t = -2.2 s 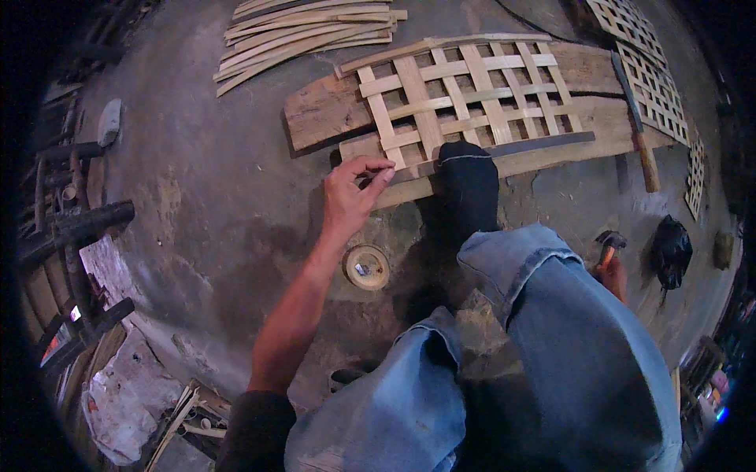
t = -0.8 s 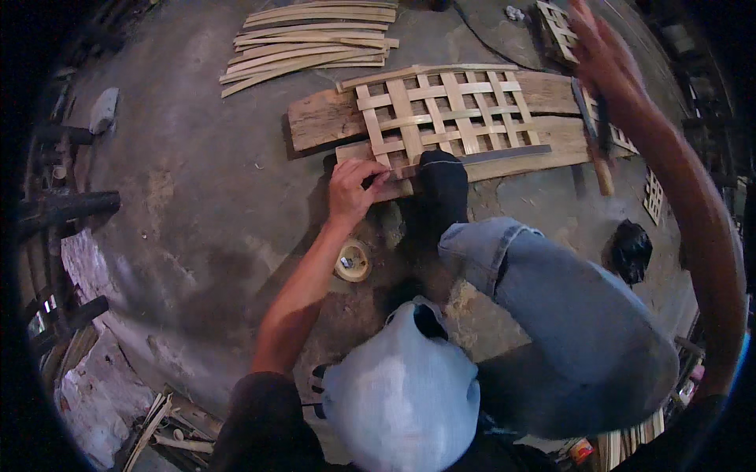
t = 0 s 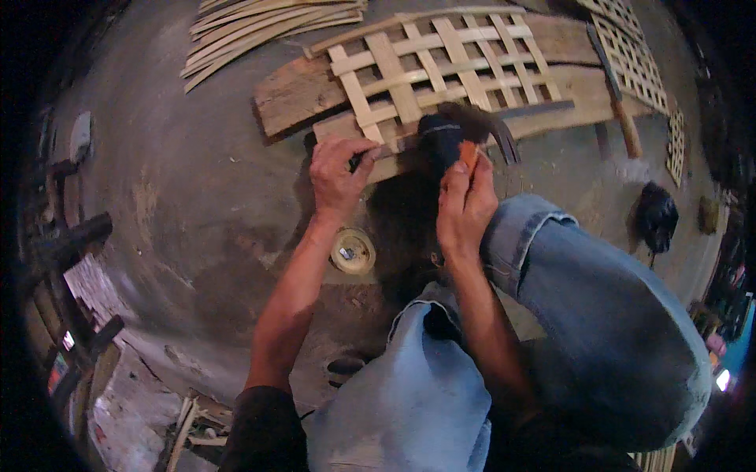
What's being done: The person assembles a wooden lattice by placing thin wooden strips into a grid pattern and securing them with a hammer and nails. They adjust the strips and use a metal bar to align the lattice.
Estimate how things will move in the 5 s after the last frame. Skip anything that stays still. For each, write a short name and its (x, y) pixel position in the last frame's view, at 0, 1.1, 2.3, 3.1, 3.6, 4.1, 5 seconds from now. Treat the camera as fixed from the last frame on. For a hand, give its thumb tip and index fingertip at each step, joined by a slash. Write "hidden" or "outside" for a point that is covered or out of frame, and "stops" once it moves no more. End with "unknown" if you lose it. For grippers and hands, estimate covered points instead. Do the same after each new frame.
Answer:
claw hammer with orange and green handle: (468, 157) (417, 173) (421, 160) (418, 159) (437, 145) (415, 158) (413, 136)
long dark flat strip: (491, 116) (478, 120) (475, 120) (483, 120) (462, 124) (482, 119) (478, 118)
left hand: (375, 153)/(370, 147) (377, 153)/(363, 136) (370, 166)/(356, 153) stops
right hand: (458, 164)/(462, 150) (407, 183)/(416, 176) (409, 170)/(423, 170) (409, 167)/(425, 164) (425, 151)/(435, 151) (411, 167)/(423, 165) (413, 150)/(429, 148)

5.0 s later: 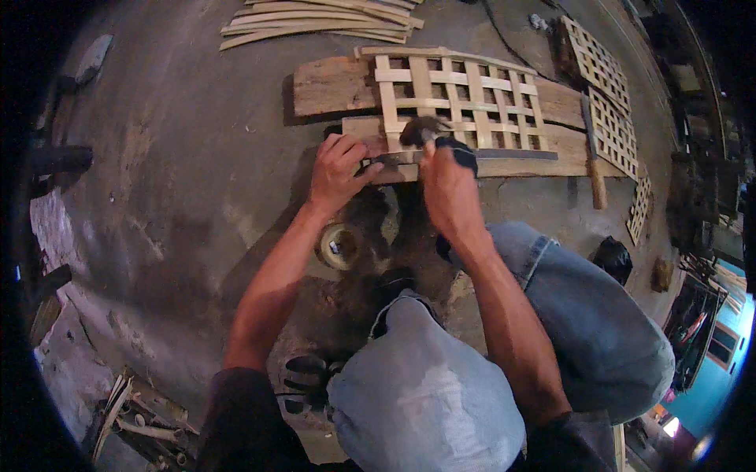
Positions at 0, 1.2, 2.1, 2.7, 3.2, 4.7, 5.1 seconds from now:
claw hammer with orange and green handle: (430, 151) (554, 253) stops
long dark flat strip: (477, 153) (454, 153) (454, 153) (454, 153) (454, 153) (464, 155) (457, 153)
small nail: hidden hidden hidden hidden hidden (567, 60) (513, 113)
left hand: (377, 165)/(371, 153) (328, 168)/(325, 146) (316, 163)/(313, 150) (307, 170)/(307, 159) (405, 214)/(409, 199) (452, 161)/(451, 150) (443, 159)/(441, 147)
right hand: (427, 162)/(439, 166) (588, 274)/(588, 273) (590, 273)/(595, 275) (609, 273)/(612, 273) (601, 259)/(599, 258) (573, 74)/(564, 56) (559, 17)/(562, 20)

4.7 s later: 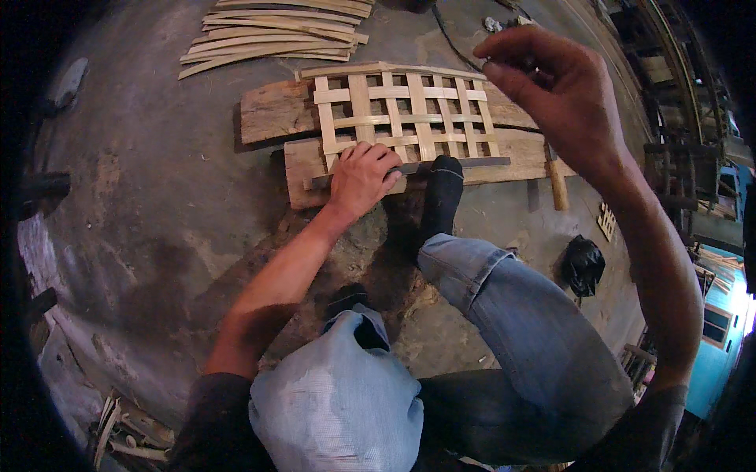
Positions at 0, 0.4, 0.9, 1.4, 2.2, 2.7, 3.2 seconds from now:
small nail: (487, 60) (445, 123) (418, 164) (410, 168) (408, 165) hidden hidden
left hand: (397, 176)/(395, 164) (387, 174)/(385, 163) (393, 178)/(394, 166) (392, 178)/(393, 165) (400, 173)/(407, 152) (381, 165)/(383, 152) (382, 167)/(383, 156)
right hand: (493, 74)/(484, 57) (484, 16)/(492, 18) (417, 168)/(424, 165) (413, 172)/(418, 167) (416, 177)/(415, 165) (435, 163)/(440, 156) (415, 151)/(420, 151)

